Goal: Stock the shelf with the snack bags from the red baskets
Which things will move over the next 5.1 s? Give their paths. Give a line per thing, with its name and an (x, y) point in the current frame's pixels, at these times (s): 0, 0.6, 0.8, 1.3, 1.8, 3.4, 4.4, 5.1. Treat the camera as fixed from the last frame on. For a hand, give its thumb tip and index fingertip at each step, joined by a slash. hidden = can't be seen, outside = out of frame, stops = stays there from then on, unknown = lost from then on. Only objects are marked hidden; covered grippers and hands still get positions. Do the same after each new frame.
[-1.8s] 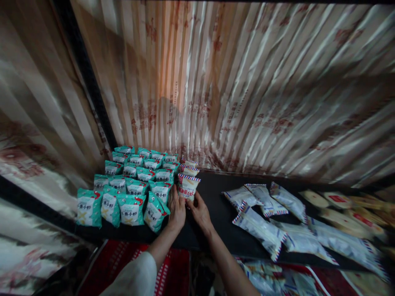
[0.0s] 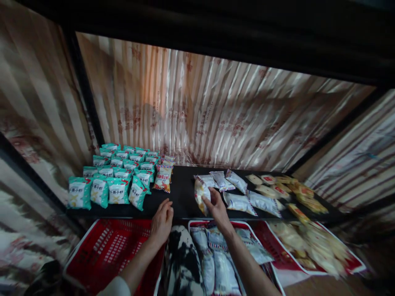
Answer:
white snack bag with striped edges: (201, 194) (180, 205) (177, 199) (164, 184) (163, 184) (162, 187) (164, 180) (164, 180)
white snack bag with striped edges: (207, 180) (207, 180) (207, 180) (207, 180) (207, 180) hidden (170, 216) (166, 205)
left hand: (170, 208)/(173, 203) (175, 206)/(173, 202) (169, 206)/(167, 199) (159, 205)/(159, 194) (159, 203)/(161, 192) (162, 211)/(165, 200) (161, 226)/(160, 215) (154, 218)/(153, 211)
right hand: (204, 196)/(207, 188) (187, 205)/(181, 204) (179, 207)/(178, 201) (165, 193)/(167, 185) (164, 192)/(167, 184) unknown

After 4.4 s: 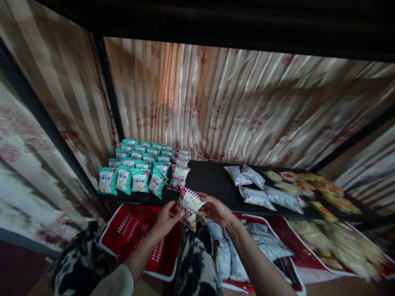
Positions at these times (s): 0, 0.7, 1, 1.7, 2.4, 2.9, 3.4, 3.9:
white snack bag with striped edges: (189, 206) (184, 195) (180, 185) stops
left hand: (182, 213)/(179, 204) (174, 206)/(172, 200) (163, 207)/(164, 198) (160, 200)/(162, 192) (170, 202)/(177, 193) (172, 201)/(177, 192) (173, 202)/(177, 193) (171, 205)/(177, 194)
right hand: (200, 198)/(192, 195) (186, 202)/(186, 197) (181, 192)/(184, 186) (178, 191)/(182, 183) (182, 189)/(186, 180) unknown

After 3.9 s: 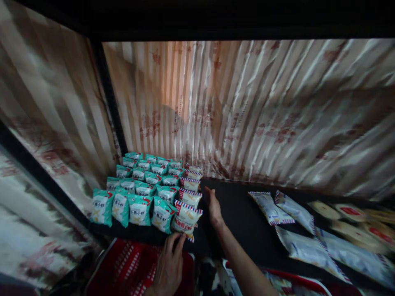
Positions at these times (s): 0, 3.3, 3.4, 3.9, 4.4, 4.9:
left hand: (177, 254)/(185, 237) (136, 224)/(144, 216) stops
right hand: (213, 191)/(204, 188) (143, 153)/(145, 159) (149, 153)/(150, 163) (149, 165)/(151, 175) (154, 176)/(153, 175) (161, 162)/(165, 169)

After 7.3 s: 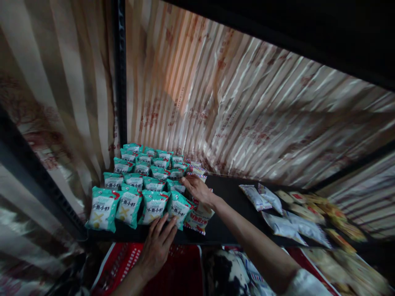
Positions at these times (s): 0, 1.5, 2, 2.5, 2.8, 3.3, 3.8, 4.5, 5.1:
left hand: (169, 238)/(179, 229) (169, 239)/(176, 232) (170, 239)/(176, 231) (171, 237)/(175, 232) (170, 239)/(176, 232) (168, 239)/(176, 234) (168, 240)/(176, 235) (181, 260)/(195, 252) (191, 256)/(205, 244)
right hand: (181, 179)/(180, 188) (183, 158)/(184, 160) unknown

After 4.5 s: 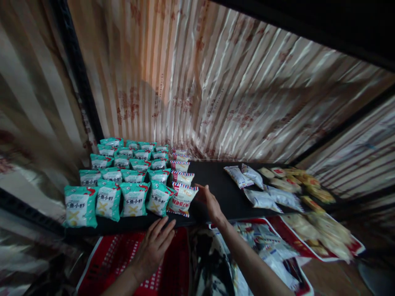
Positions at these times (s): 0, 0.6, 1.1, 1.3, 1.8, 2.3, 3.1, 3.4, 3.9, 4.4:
left hand: (162, 241)/(175, 233) (173, 236)/(186, 223) (177, 234)/(187, 221) (176, 236)/(187, 223) (175, 234)/(185, 222) (171, 233)/(183, 225) (175, 230)/(181, 226) (175, 230)/(181, 226) (175, 231)/(181, 227) (172, 236)/(184, 228)
right hand: (206, 185)/(195, 185) (206, 182)/(192, 180) (198, 175)/(183, 176) (199, 175)/(183, 176) (197, 170)/(185, 170) (198, 160)/(189, 159) unknown

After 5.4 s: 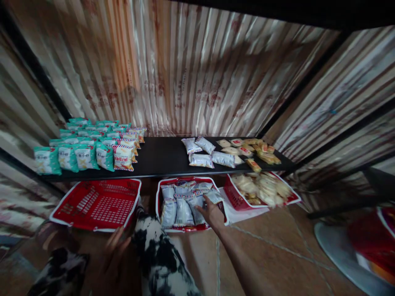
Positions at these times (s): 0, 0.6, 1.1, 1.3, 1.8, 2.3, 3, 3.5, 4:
white snack bag with striped edges: (212, 202) (205, 228) (225, 285) (241, 274) (187, 218) (177, 172) (160, 136) (154, 132) (153, 132)
left hand: (123, 258)/(131, 241) outside/(162, 295) outside/(205, 265) outside/(223, 258) (183, 232)/(172, 213) (168, 183)/(168, 174) (156, 143)/(155, 139) (152, 138)/(153, 135) (152, 139)/(153, 137)
right hand: (199, 205)/(203, 196) (219, 228)/(210, 220) (236, 279)/(221, 263) (257, 276)/(243, 259) (199, 232)/(192, 217) (177, 181)/(178, 174) (161, 140)/(164, 137) (155, 136)/(157, 134) (154, 137)/(155, 136)

